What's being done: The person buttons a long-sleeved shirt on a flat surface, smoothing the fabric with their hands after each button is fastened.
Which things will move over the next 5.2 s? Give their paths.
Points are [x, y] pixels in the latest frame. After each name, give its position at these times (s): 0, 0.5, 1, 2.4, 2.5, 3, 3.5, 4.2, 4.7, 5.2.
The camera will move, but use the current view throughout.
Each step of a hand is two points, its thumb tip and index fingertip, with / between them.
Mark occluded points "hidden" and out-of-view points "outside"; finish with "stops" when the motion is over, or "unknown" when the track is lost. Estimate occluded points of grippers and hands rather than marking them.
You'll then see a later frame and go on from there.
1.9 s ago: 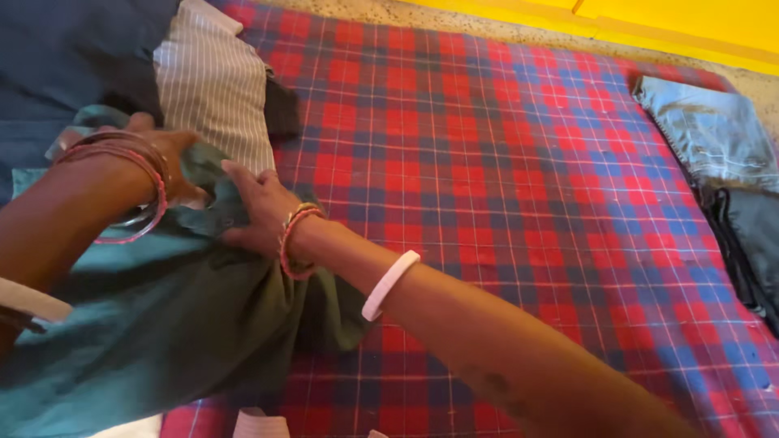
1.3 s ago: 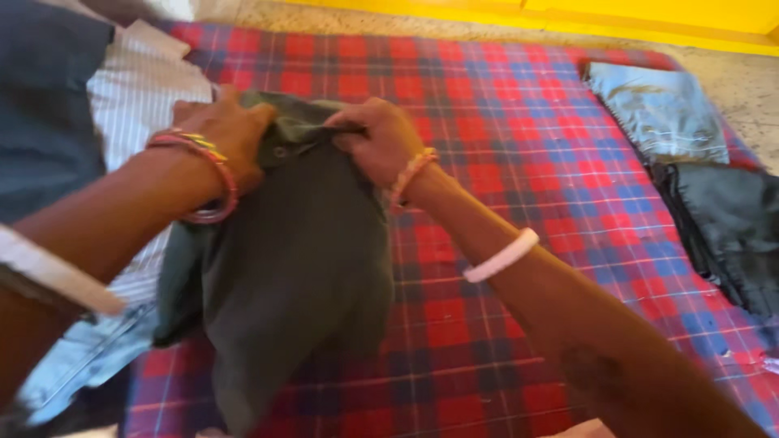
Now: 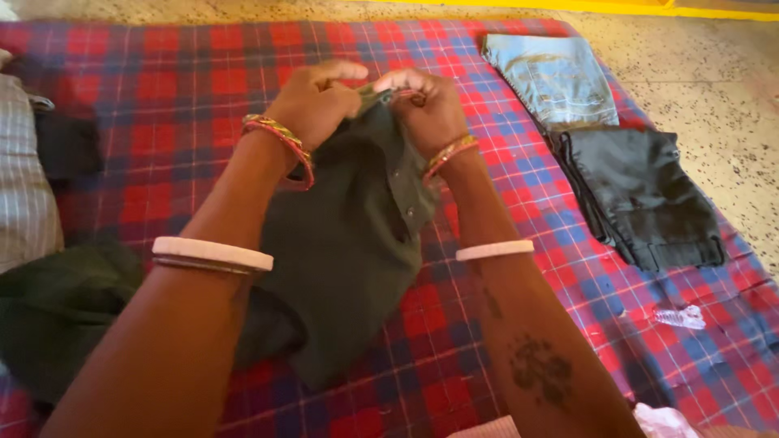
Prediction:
dark green long-sleeved shirt: [335, 243] [330, 256] [341, 258] [345, 249] [343, 246] [340, 240] [344, 241] [342, 236] [351, 251] [354, 255]
left hand: [356, 110]/[359, 73] [346, 129]/[363, 102] [363, 79]/[374, 72] [372, 164]/[369, 134] [364, 146]/[364, 132] [349, 100]/[354, 93] [342, 96]/[338, 110] [361, 93]/[357, 88] [376, 116]/[364, 91] [363, 116]/[363, 106]
right hand: [392, 100]/[378, 90] [384, 145]/[371, 143] [372, 117]/[372, 82] [410, 76]/[399, 76] [410, 71]/[401, 70] [403, 77]/[406, 72] [361, 123]/[365, 104] [381, 107]/[374, 99] [386, 104]/[383, 110] [389, 114]/[386, 120]

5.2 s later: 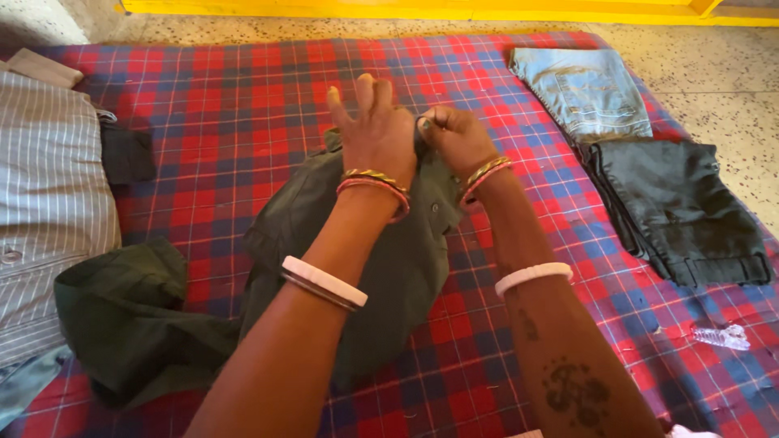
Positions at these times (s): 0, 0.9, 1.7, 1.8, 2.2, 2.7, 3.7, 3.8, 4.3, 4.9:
dark green long-sleeved shirt: [383, 262] [372, 247] [387, 250] [379, 248] [376, 255] [381, 254] [364, 258] [369, 260] [370, 270] [357, 275]
left hand: [398, 129]/[397, 119] [410, 147]/[387, 108] [401, 150]/[405, 151] [392, 136]/[397, 137] [390, 132]/[392, 132] [396, 142]/[397, 141] [370, 152]/[394, 149] [373, 158]/[390, 154] [347, 178]/[352, 171] [316, 196]/[311, 166]
right hand: [421, 127]/[418, 132] [453, 92]/[448, 100] [432, 98]/[430, 98] [431, 106]/[432, 101] [404, 143]/[408, 135] [416, 132]/[418, 134] [458, 165]/[447, 154] [450, 183]/[452, 190] [434, 152]/[434, 148] [410, 191]/[412, 163]

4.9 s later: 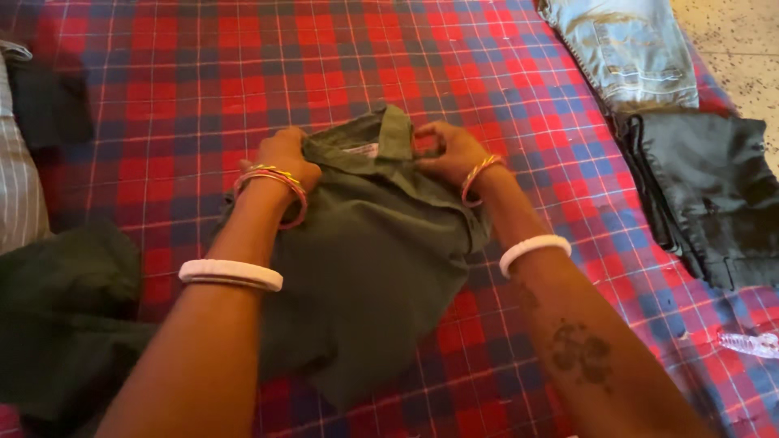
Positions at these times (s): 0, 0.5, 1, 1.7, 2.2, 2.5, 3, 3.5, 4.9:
dark green long-sleeved shirt: [353, 262] [363, 265] [358, 215] [348, 186] [357, 184] [357, 170] [344, 99] [376, 36] outside
left hand: [308, 172]/[303, 136] [329, 170]/[317, 157] [323, 51]/[312, 28] outside outside outside outside outside unknown
right hand: [416, 170]/[419, 136] [404, 193]/[394, 163] [468, 88]/[463, 62] [502, 61]/[507, 65] [512, 44]/[506, 27] [520, 21]/[519, 15] outside outside unknown

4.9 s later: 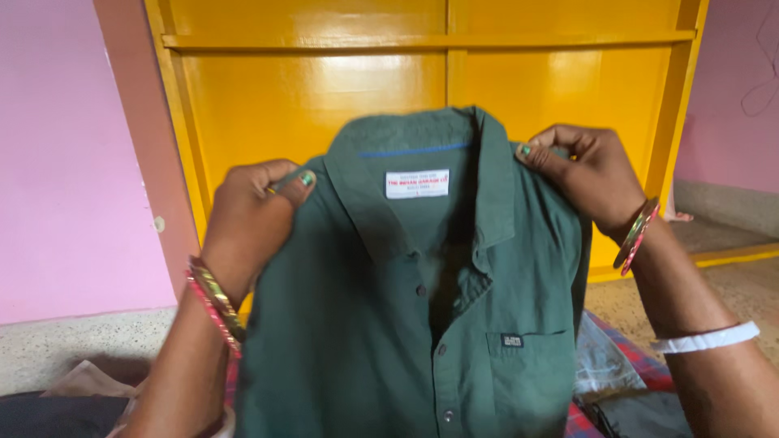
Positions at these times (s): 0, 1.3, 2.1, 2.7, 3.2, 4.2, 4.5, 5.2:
dark green long-sleeved shirt: [408, 347] [408, 350] [410, 368] [423, 367] outside outside outside outside
left hand: [310, 176]/[318, 184] [323, 182]/[325, 197] [320, 201]/[321, 191] [324, 194]/[325, 174] [339, 345]/[329, 310] [343, 348]/[340, 348] [366, 367]/[355, 356] [386, 415]/[358, 363]
right hand: [523, 153]/[523, 160] [540, 159]/[536, 177] [523, 214]/[512, 214] [549, 173]/[539, 191] [506, 312]/[509, 282] [486, 342]/[485, 331] [495, 350]/[496, 342] [451, 399]/[465, 347]

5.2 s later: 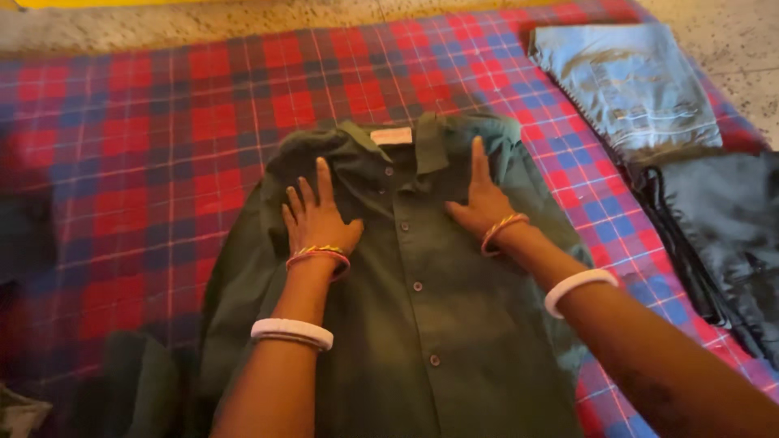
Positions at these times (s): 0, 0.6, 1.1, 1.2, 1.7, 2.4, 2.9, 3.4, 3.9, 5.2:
dark green long-sleeved shirt: [402, 292] [401, 297] [407, 310] [403, 315] [402, 315] [402, 318] [399, 317] [395, 310] [401, 331] [409, 333]
left hand: [363, 224]/[321, 156] [370, 228]/[339, 195] [388, 272]/[359, 231] [391, 278]/[364, 233] [395, 264]/[382, 219] [401, 246]/[401, 229] [398, 242]/[402, 230] [376, 293]/[361, 214] [380, 349]/[365, 272] [424, 321]/[418, 285]
right hand: [451, 208]/[483, 141] [443, 205]/[459, 167] [424, 216]/[445, 198] [394, 230]/[419, 205] [412, 228]/[415, 225] [409, 229]/[411, 231] [425, 231]/[425, 238] [412, 227]/[413, 215] [409, 282]/[422, 242] [438, 289]/[441, 291]

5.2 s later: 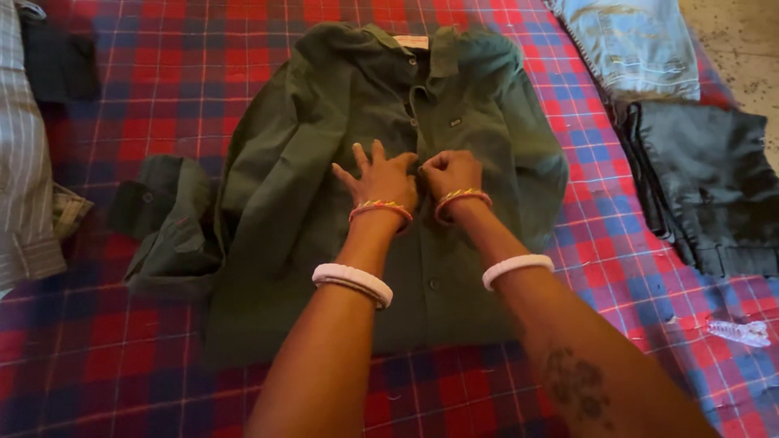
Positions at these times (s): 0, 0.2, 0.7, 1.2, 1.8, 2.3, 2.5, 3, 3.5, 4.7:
dark green long-sleeved shirt: [396, 201] [396, 200] [395, 196] [398, 201] [394, 200] [392, 193] [394, 194] [388, 191] [393, 193] [394, 176]
left hand: [409, 183]/[409, 156] [408, 183]/[410, 160] [396, 177]/[403, 165] [401, 181]/[401, 171] [402, 171]/[410, 156] [368, 203]/[377, 149] [358, 189]/[352, 142] [298, 176]/[281, 119] [319, 174]/[316, 126] [312, 142]/[297, 72]
right hand: [426, 168]/[428, 172] [421, 165]/[425, 168] [412, 166]/[416, 169] [429, 178]/[428, 185] [421, 169]/[413, 173] [443, 165]/[442, 161] [477, 164]/[490, 153] [476, 163]/[494, 155] [470, 171]/[497, 156] [489, 132]/[512, 105]

